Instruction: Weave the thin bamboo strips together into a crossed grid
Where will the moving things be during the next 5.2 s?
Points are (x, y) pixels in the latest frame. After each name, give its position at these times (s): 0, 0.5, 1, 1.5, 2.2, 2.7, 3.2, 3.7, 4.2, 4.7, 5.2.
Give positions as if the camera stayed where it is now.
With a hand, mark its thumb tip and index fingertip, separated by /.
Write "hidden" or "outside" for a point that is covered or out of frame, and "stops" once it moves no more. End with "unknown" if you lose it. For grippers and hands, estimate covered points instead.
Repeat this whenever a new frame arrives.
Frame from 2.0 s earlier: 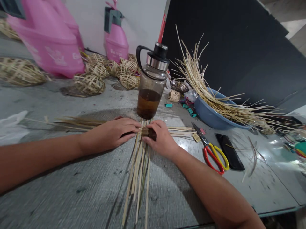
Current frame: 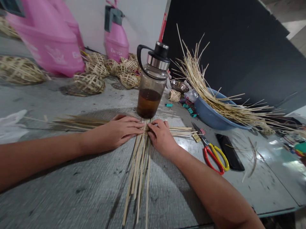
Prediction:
left hand: (136, 135)/(145, 134) (136, 131)/(142, 127) (135, 132)/(144, 131) (136, 132)/(144, 126) (136, 132)/(144, 128) (136, 132)/(141, 129) (136, 133)/(141, 131) (135, 132)/(142, 130) (135, 132)/(143, 126) (136, 132)/(143, 124) (136, 132)/(141, 129)

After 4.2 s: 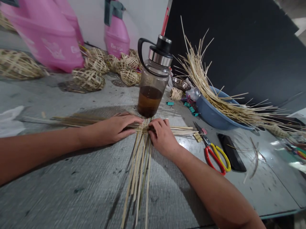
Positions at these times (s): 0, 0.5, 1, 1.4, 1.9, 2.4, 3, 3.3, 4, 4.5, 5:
left hand: (136, 130)/(143, 124) (136, 130)/(144, 122) (136, 131)/(141, 128) (137, 132)/(142, 126) (136, 131)/(144, 127) (136, 132)/(144, 129) (136, 132)/(144, 130) (136, 130)/(143, 125) (136, 134)/(146, 130) (137, 134)/(147, 129) (136, 136)/(144, 136)
right hand: (150, 131)/(146, 129) (150, 131)/(146, 129) (148, 133)/(147, 131) (149, 132)/(146, 127) (148, 132)/(146, 130) (150, 132)/(147, 127) (153, 130)/(148, 128) (157, 127)/(152, 125) (151, 131)/(147, 129) (144, 137)/(144, 128) (148, 133)/(145, 128)

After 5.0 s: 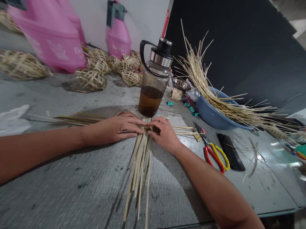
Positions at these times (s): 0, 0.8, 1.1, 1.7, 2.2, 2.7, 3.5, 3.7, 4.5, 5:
left hand: (137, 134)/(145, 135) (135, 141)/(138, 143) (133, 145)/(138, 142) (135, 138)/(138, 138) (135, 138)/(141, 137) (135, 137)/(141, 136) (136, 143)/(139, 138) (134, 146)/(137, 139) (137, 140)/(139, 139) (137, 137)/(141, 137)
right hand: (148, 132)/(146, 128) (148, 132)/(146, 128) (148, 132)/(146, 128) (148, 132)/(145, 128) (176, 110)/(159, 113) (157, 119)/(155, 118) (156, 121)/(153, 120) (155, 123)/(152, 122) (148, 137)/(142, 129) (141, 145)/(142, 138)

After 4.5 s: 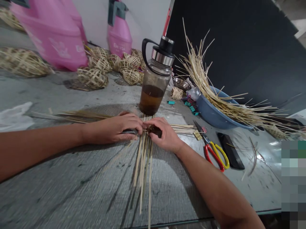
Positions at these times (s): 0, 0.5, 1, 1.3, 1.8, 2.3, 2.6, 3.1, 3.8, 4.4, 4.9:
right hand: (149, 135)/(143, 127) (142, 142)/(143, 136) (146, 133)/(145, 136) (148, 131)/(146, 135) (148, 129)/(146, 129) (148, 130)/(146, 130) (148, 129)/(146, 129) (146, 137)/(144, 133) (142, 140)/(142, 139) (150, 131)/(144, 137) (150, 129)/(149, 129)

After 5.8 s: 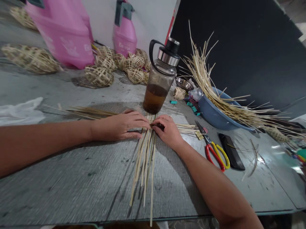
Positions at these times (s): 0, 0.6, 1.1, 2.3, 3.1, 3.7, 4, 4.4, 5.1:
left hand: (142, 136)/(149, 132) (142, 136)/(150, 130) (141, 135)/(148, 133) (143, 135)/(151, 130) (141, 135)/(149, 134) (141, 137)/(149, 134) (137, 144)/(149, 137) (140, 145)/(142, 146) (139, 145)/(140, 150)
right hand: (153, 126)/(152, 126) (153, 127)/(151, 126) (153, 127)/(151, 126) (152, 127)/(151, 126) (151, 129)/(150, 125) (151, 129)/(149, 126) (152, 128)/(149, 124) (151, 127)/(149, 127) (148, 132)/(147, 130)

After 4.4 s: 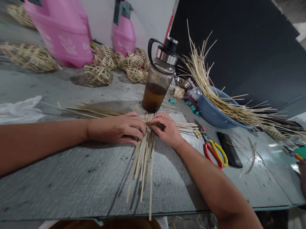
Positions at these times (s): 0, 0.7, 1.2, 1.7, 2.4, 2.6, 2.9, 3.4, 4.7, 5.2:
left hand: (139, 143)/(141, 144) (139, 143)/(139, 148) (138, 150)/(135, 145) (138, 150)/(138, 148) (139, 141)/(135, 147) (140, 140)/(136, 146) (140, 141)/(142, 146) (142, 123)/(146, 120) (142, 127)/(149, 126) (142, 124)/(147, 124)
right hand: (150, 126)/(148, 126) (147, 130)/(146, 129) (147, 131)/(146, 129) (146, 131)/(146, 128) (150, 125)/(148, 125) (151, 125)/(149, 125) (155, 121)/(153, 122) (153, 124)/(151, 123) stops

